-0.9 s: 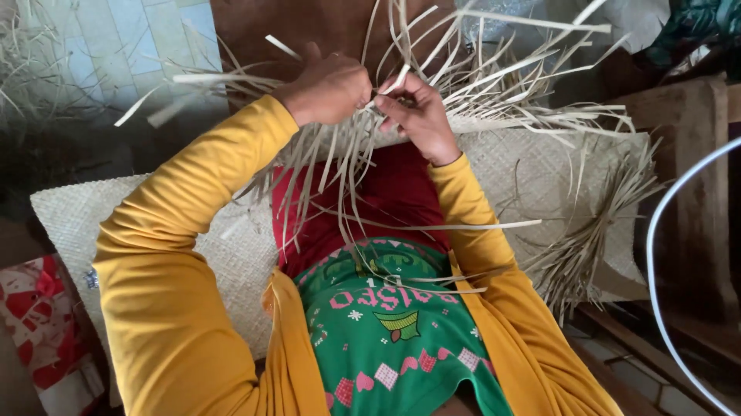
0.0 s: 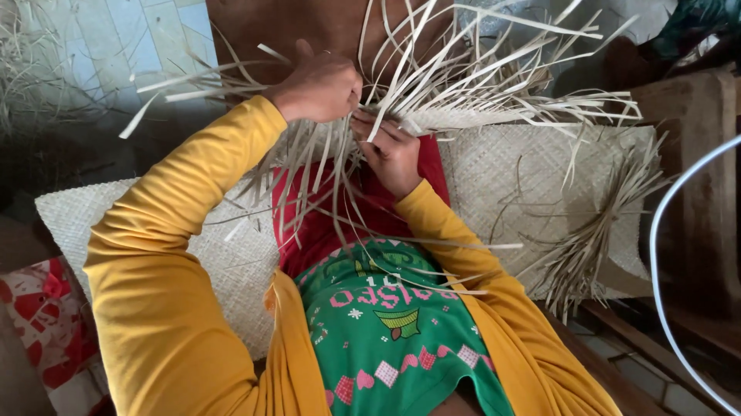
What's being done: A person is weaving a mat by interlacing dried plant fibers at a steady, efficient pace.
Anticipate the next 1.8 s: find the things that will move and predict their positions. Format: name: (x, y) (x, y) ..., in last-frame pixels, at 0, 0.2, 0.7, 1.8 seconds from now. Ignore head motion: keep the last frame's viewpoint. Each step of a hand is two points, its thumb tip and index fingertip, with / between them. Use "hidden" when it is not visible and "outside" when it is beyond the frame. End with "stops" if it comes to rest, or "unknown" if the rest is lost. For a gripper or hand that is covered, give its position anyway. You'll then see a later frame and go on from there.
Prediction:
long pale fiber strip: (401, 67) (400, 65) (343, 66) hidden
left hand: (345, 96)/(345, 111) (351, 106)/(343, 109) stops
right hand: (356, 138)/(353, 125) (358, 144)/(354, 131) (335, 161)/(350, 131) (346, 205)/(329, 158)

